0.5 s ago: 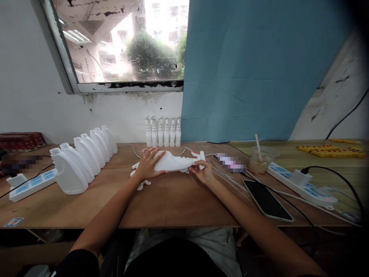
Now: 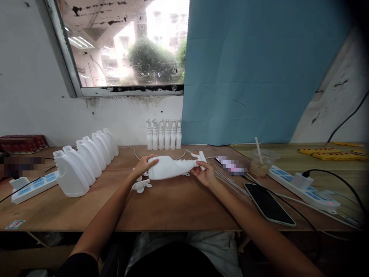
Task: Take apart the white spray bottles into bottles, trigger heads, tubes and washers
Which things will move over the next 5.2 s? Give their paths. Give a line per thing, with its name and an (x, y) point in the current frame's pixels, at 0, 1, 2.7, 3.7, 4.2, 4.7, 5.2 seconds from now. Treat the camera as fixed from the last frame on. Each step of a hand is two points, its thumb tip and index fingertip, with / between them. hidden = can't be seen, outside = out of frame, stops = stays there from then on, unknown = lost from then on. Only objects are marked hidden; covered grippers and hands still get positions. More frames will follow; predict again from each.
white spray bottle with trigger: (170, 167) (134, 141) (145, 135) stops
white trigger head: (141, 185) (141, 185) (141, 185) (141, 185) (142, 187) (172, 187) (176, 179)
small white washer: hidden hidden hidden hidden hidden (189, 169) (180, 164)
left hand: (158, 160)/(159, 159) (133, 147)/(131, 146) (152, 141)/(150, 141) (181, 177)/(183, 179) (149, 178)/(151, 170) (170, 185)/(175, 177) (177, 174)/(177, 163)
right hand: (196, 163)/(195, 158) (186, 169)/(183, 172) (182, 171)/(182, 178) (191, 167)/(188, 167) (189, 172)/(188, 172) (191, 172)/(187, 168) (182, 168)/(180, 164)

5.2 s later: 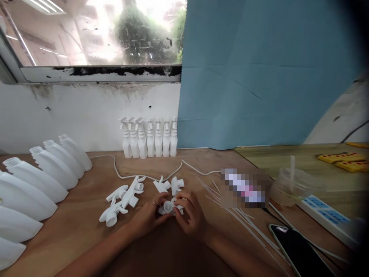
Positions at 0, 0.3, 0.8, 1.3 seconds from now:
small white washer: (174, 202) (166, 206) (168, 204) hidden
left hand: (170, 216)/(170, 194) (168, 215)/(167, 197) (166, 216)/(171, 209) (166, 215)/(170, 207)
right hand: (177, 209)/(174, 205) (174, 217)/(164, 208) (170, 216)/(166, 211) (210, 193)/(208, 193)

